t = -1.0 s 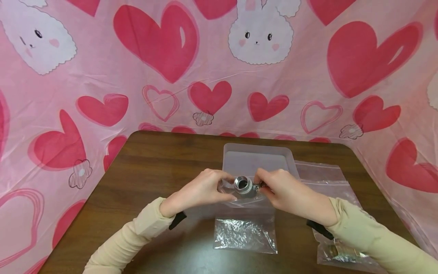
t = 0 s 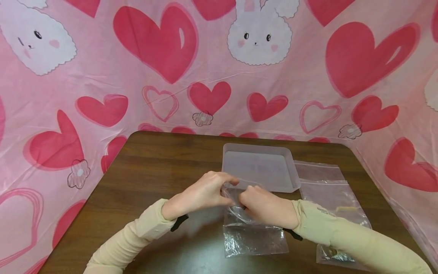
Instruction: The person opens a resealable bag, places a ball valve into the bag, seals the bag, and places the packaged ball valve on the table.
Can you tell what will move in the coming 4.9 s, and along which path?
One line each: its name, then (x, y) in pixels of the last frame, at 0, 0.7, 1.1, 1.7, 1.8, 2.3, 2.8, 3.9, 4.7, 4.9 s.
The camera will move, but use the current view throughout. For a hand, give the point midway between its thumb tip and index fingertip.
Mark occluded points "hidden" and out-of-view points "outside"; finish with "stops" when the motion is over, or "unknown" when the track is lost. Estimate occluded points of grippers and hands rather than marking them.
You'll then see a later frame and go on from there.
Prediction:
silver metal ball valve: (237, 211) (237, 222) (240, 224) (240, 224) (240, 225) (239, 223) (236, 220) (233, 216) stops
clear resealable plastic bag: (253, 223) (254, 224) (254, 222) (254, 221) (254, 222) (254, 219) (252, 216) (248, 213) stops
left hand: (237, 195) (238, 198) (240, 196) (239, 202) (237, 201) (228, 186) (224, 184) (225, 182) (226, 184) (229, 184)
right hand: (247, 210) (242, 212) (251, 202) (279, 200) (281, 200) (282, 191) (283, 187) (277, 187) (273, 188) (271, 187)

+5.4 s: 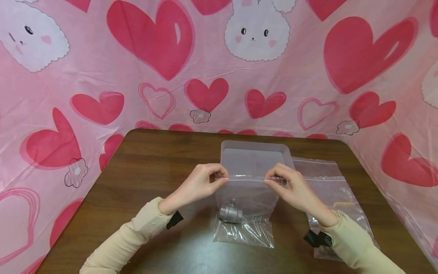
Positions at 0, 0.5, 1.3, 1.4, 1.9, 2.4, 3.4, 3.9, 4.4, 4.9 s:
left hand: (228, 182) (230, 182) (234, 183) (236, 184) (237, 184) (241, 187) (241, 188) (236, 189) (230, 188) (221, 191)
right hand: (266, 184) (261, 184) (257, 185) (256, 185) (254, 186) (250, 188) (254, 189) (263, 190) (270, 190) (274, 192)

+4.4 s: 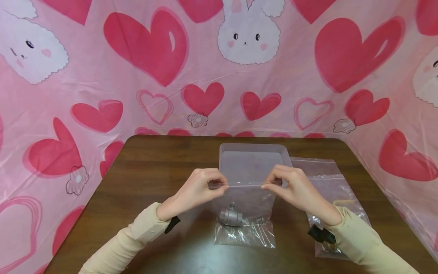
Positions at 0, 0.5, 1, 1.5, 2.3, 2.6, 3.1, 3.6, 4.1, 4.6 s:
silver metal ball valve: (231, 218) (231, 218) (231, 216) (230, 217) (230, 217) (226, 218) (214, 219) (201, 221) (184, 221) (176, 213)
clear resealable plastic bag: (245, 215) (245, 215) (244, 213) (244, 213) (244, 212) (240, 209) (227, 203) (211, 196) (192, 194) (188, 187)
left hand: (227, 189) (218, 192) (216, 184) (216, 184) (219, 184) (215, 183) (199, 177) (181, 166) (165, 158) (162, 149)
right hand: (266, 190) (270, 191) (274, 185) (279, 188) (260, 211) (252, 209) (241, 211) (226, 207) (211, 206) (204, 196)

